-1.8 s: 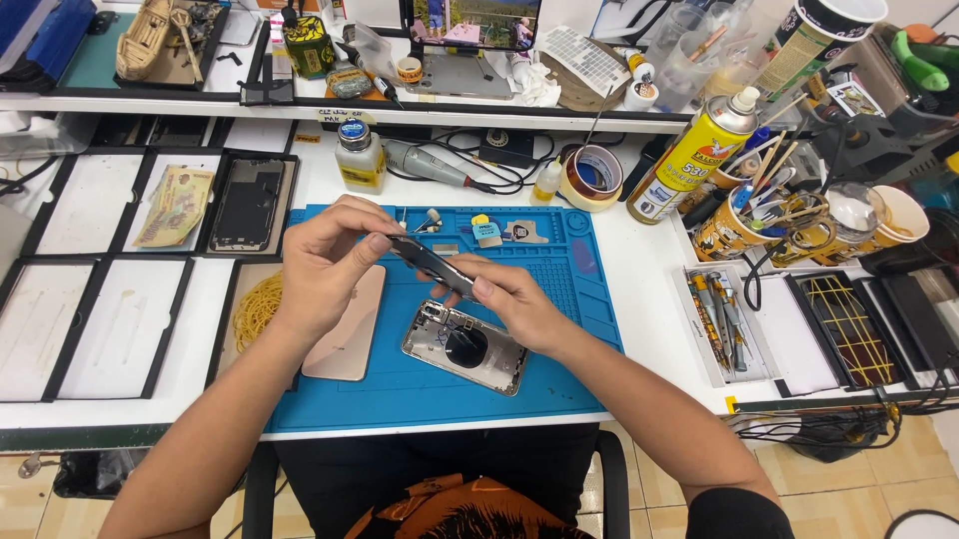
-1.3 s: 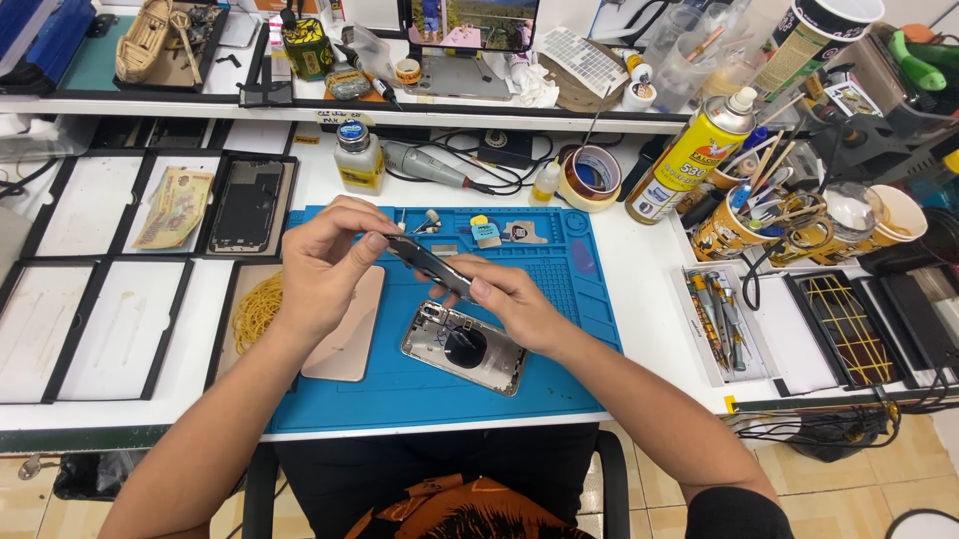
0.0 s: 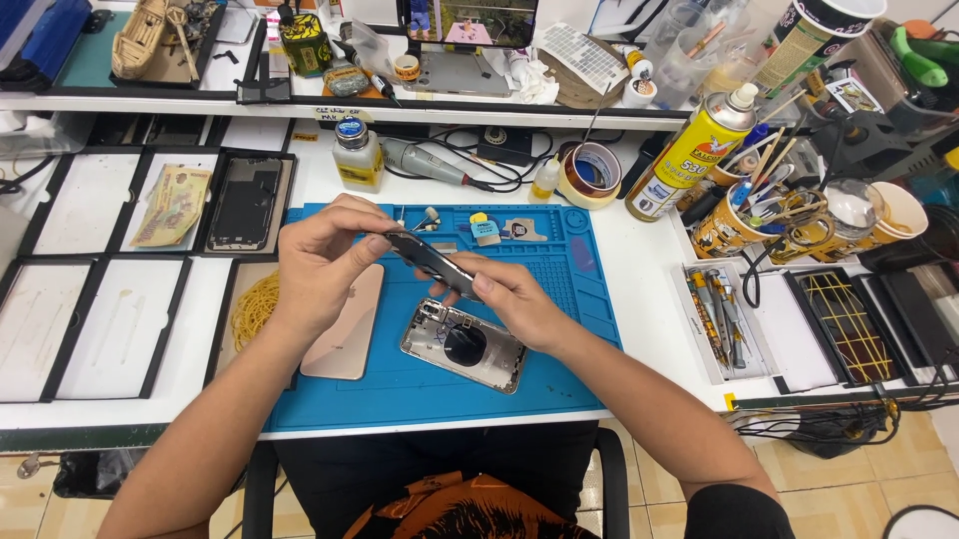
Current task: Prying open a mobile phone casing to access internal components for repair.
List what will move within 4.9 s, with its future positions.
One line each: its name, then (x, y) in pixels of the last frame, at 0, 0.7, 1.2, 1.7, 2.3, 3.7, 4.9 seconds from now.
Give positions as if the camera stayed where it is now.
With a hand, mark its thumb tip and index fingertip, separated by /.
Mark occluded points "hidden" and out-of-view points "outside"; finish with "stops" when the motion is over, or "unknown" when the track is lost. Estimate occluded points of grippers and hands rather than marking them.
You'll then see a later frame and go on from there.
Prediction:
black phone screen assembly: (432, 264) (429, 263) (430, 266) (431, 266) (432, 265) (496, 205) (429, 247)
metal phone housing with black charging coil: (463, 346) (463, 346) (463, 346) (463, 346) (463, 346) (465, 345) (399, 241)
left hand: (391, 233)/(393, 228) (391, 237)/(391, 228) (387, 230)/(391, 230) (388, 231)/(392, 231) (390, 232)/(392, 228) (424, 374)/(449, 301) (422, 280)/(395, 175)
right hand: (471, 278)/(429, 260) (469, 279)/(427, 260) (467, 283)/(425, 262) (467, 281)/(426, 262) (467, 280)/(425, 261) (536, 209)/(480, 202) (442, 297)/(435, 236)

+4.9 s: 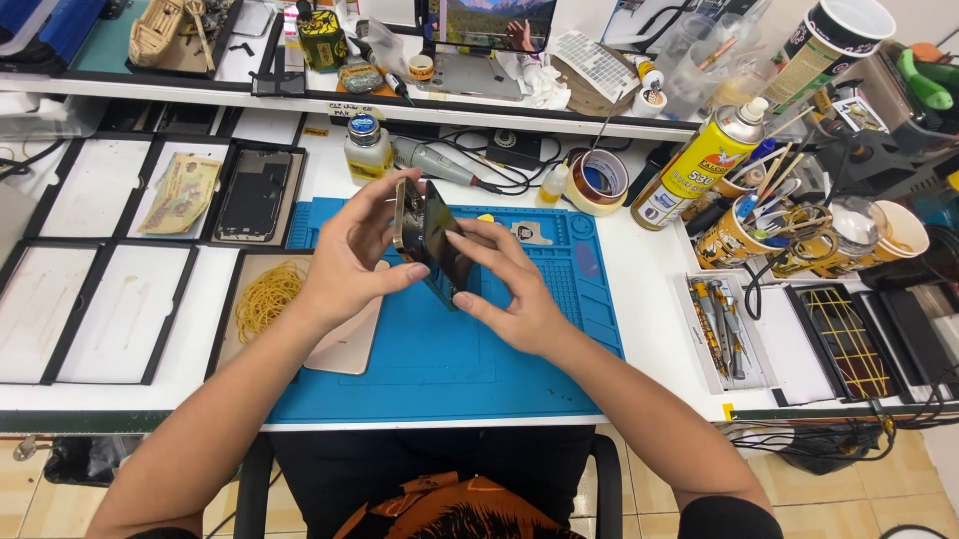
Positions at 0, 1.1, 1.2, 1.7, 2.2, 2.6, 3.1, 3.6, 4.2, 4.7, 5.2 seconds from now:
metal phone housing with black charging coil: (415, 237) (421, 251) (422, 251) (423, 251) (421, 250) (422, 251) (422, 252) (423, 251) (425, 251) (433, 249) (443, 246)
left hand: (435, 277)/(413, 172) (440, 290)/(422, 184) (438, 290)/(421, 185) (442, 295)/(426, 187) (442, 293)/(426, 187) (442, 293)/(428, 190) (442, 294)/(431, 190) (442, 299)/(432, 192) (442, 301)/(433, 192) (442, 288)/(434, 185) (425, 219)/(437, 211)
right hand: (454, 294)/(450, 233) (444, 301)/(434, 247) (446, 301)/(436, 246) (444, 302)/(434, 248) (443, 306)/(434, 249) (443, 307)/(434, 248) (443, 311)/(435, 252) (443, 312)/(435, 253) (442, 314)/(434, 254) (447, 294)/(434, 243) (462, 276)/(426, 255)

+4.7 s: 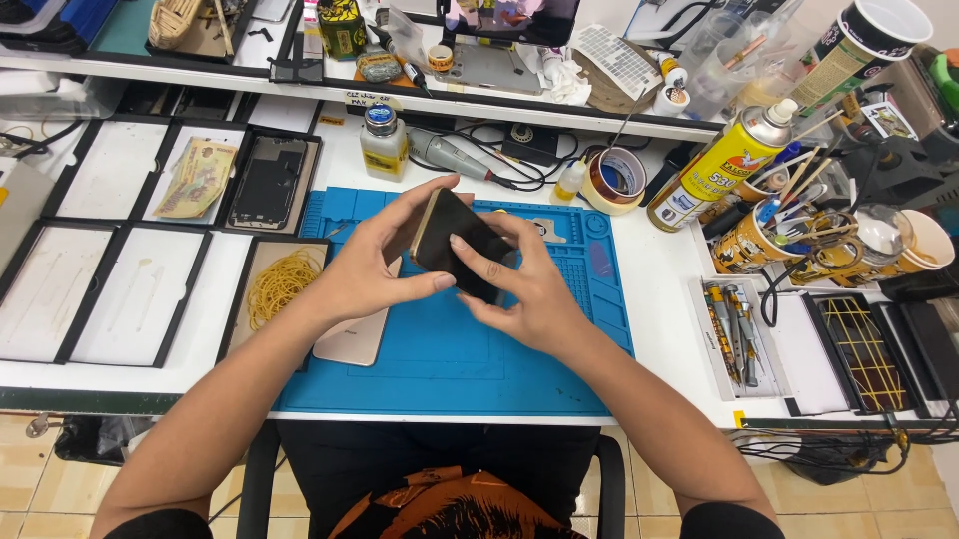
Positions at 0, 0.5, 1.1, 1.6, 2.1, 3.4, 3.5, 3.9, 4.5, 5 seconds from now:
black phone screen assembly: (463, 247) (461, 248) (481, 277) (475, 286) (491, 242) (497, 231) (501, 243) (472, 264) (474, 277) (477, 280)
metal phone housing with black charging coil: (451, 244) (460, 241) (481, 265) (476, 274) (491, 239) (497, 231) (501, 243) (472, 258) (476, 262) (479, 265)
left hand: (459, 284)/(454, 178) (443, 213)/(455, 204) (454, 232)/(470, 226) (467, 249)/(473, 249) (463, 241)/(463, 215) (461, 243)/(457, 229) (465, 260)/(464, 239) (455, 257)/(454, 248) (457, 246)/(465, 237) (461, 254)/(471, 246)
right hand: (462, 290)/(451, 238) (476, 271)/(442, 249) (496, 242)/(484, 246) (488, 253)/(480, 258) (519, 224)/(518, 220) (517, 234)/(517, 217) (521, 234)/(523, 220) (488, 274)/(479, 251) (498, 261)/(489, 231) (507, 252)/(497, 249)

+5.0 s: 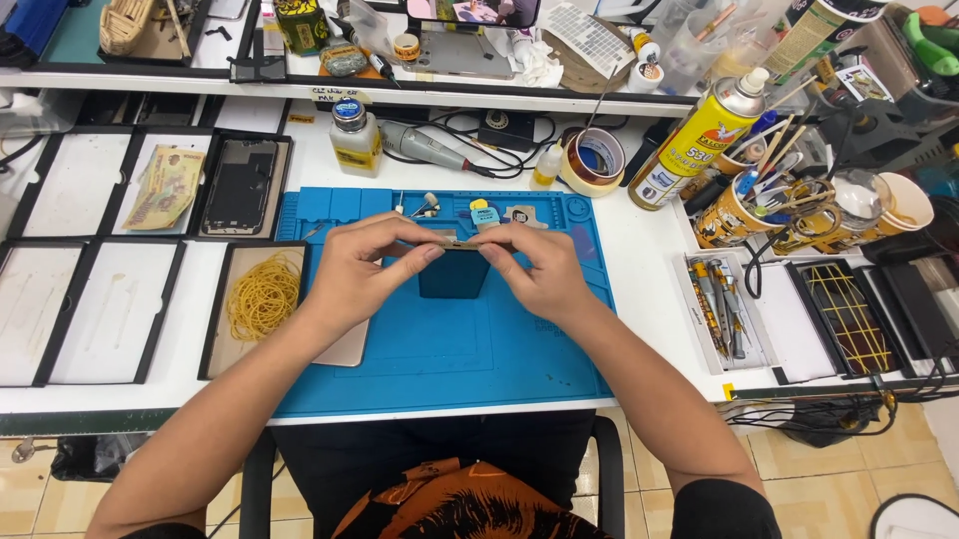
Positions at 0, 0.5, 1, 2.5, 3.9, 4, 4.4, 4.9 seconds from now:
black phone screen assembly: (453, 273) (453, 273) (445, 264) (467, 282) (473, 304) (468, 280) (442, 170) (467, 126)
metal phone housing with black charging coil: (454, 258) (456, 257) (451, 254) (461, 284) (476, 300) (470, 277) (442, 173) (467, 130)
left hand: (434, 248)/(444, 238) (436, 248)/(441, 234) (422, 231)/(430, 223) (449, 263)/(443, 201) (461, 289)/(471, 279) (517, 337)/(529, 333) outside outside/(557, 534)
right hand: (482, 241)/(471, 239) (463, 258)/(458, 248) (442, 275)/(435, 254) (452, 299)/(444, 218) (437, 312)/(418, 300) (439, 306)/(423, 258) (442, 208)/(455, 171) (480, 164)/(518, 61)

